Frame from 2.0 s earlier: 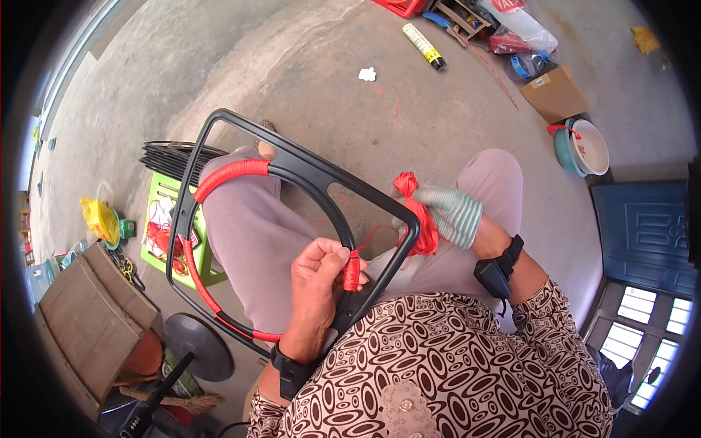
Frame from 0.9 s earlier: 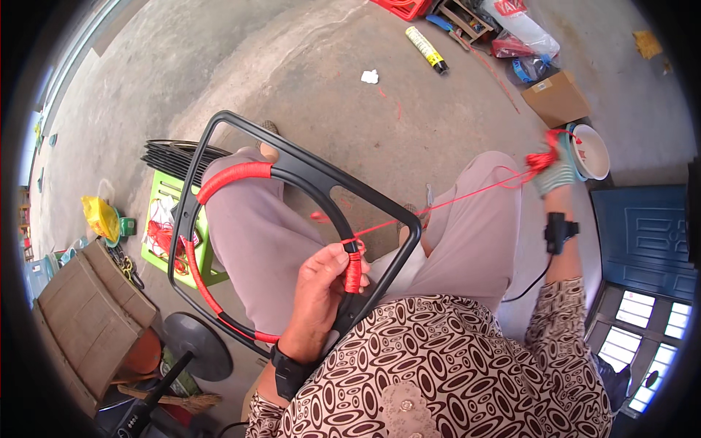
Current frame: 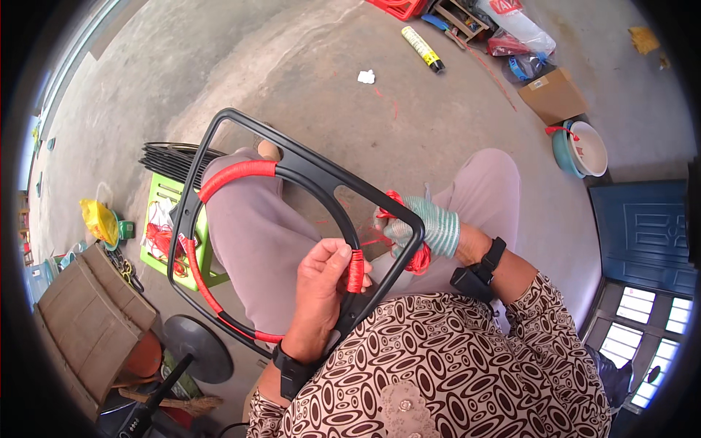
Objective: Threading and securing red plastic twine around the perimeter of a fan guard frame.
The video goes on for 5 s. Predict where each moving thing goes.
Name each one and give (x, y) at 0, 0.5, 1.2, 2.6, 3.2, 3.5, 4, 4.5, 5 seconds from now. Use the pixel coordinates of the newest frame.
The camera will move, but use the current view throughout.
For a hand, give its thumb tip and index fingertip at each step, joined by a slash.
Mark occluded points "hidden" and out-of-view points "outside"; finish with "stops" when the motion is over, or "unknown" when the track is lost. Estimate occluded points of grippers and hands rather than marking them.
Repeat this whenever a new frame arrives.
red plastic twine bundle: (407, 235) (370, 237) (485, 177) (360, 251) (532, 170) (571, 187) (426, 225) (362, 251) (506, 164)
left hand: (343, 248)/(354, 248) (347, 257)/(351, 259) (336, 248)/(364, 254) (336, 250)/(355, 251) (327, 247)/(360, 252) (334, 247)/(354, 252) (345, 252)/(348, 253) (331, 244)/(352, 247) (332, 249)/(358, 249)
right hand: (383, 228)/(376, 222) (376, 245)/(344, 209) (497, 137)/(486, 142) (342, 224)/(335, 237) (538, 141)/(529, 140) (581, 173)/(572, 169) (438, 226)/(425, 213) (345, 228)/(339, 234) (519, 134)/(509, 135)

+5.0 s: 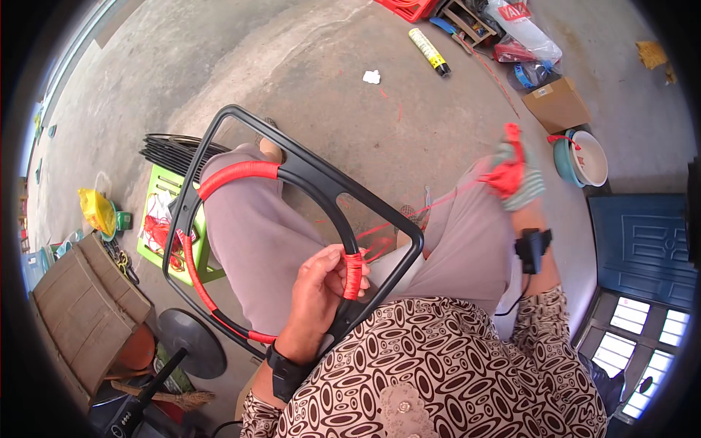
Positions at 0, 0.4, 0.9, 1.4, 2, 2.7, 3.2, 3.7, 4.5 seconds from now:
red plastic twine bundle: (507, 170) (568, 190) (380, 253) (349, 250) (563, 187) (383, 269) (388, 275) (404, 252) (377, 180)
left hand: (332, 251)/(357, 251) (339, 249)/(346, 251) (349, 255)/(350, 257) (323, 243)/(345, 240) (331, 245)/(351, 252) (348, 249)/(352, 253) (351, 267)/(353, 272) (345, 269)/(349, 273) (338, 255)/(356, 264)
right hand: (521, 141)/(511, 142) (581, 167)/(569, 166) (393, 253)/(369, 225) (349, 211)/(343, 213) (573, 164)/(565, 160) (388, 276)/(375, 252) (386, 286)/(376, 266) (408, 253)/(395, 239) (400, 163)/(379, 163)

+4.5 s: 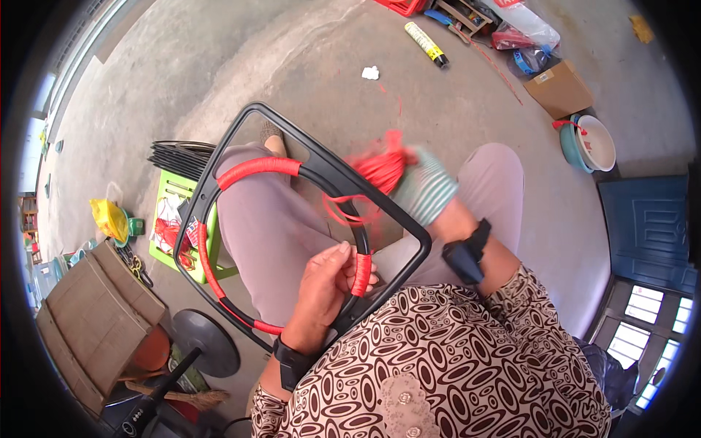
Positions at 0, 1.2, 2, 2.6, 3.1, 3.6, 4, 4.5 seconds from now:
black fan guard frame: (300, 229) (296, 227) (313, 218) (308, 218) (307, 219) (301, 223) stops
red plastic twine bundle: (379, 171) (512, 176) (376, 238) (553, 189) (409, 233) (367, 247) (421, 181) (547, 195)
left hand: (341, 244)/(360, 253) (348, 247)/(352, 252) (348, 233)/(369, 236) (353, 245)/(368, 248) (353, 244)/(356, 249) (337, 234)/(359, 238) (344, 242)/(364, 247) (344, 237)/(359, 242)
right hand: (401, 152)/(380, 153) (529, 159)/(517, 162) (374, 194)/(357, 213) (562, 150)/(554, 152) (431, 225)/(419, 218) (363, 210)/(351, 225) (462, 145)/(445, 148) (556, 163)/(542, 164)

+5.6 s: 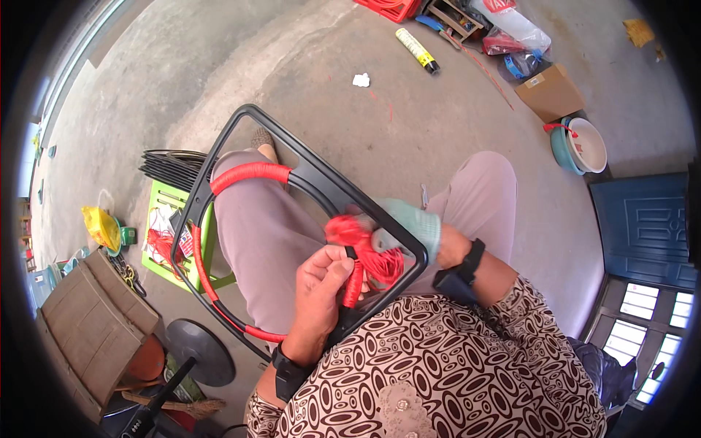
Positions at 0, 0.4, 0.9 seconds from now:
red plastic twine bundle: (366, 247) (347, 261) (520, 190)
left hand: (345, 258)/(352, 260) (325, 248)/(352, 249) (340, 252)/(361, 254)
right hand: (371, 251)/(350, 231) (371, 219)/(358, 215) (522, 153)/(513, 156)

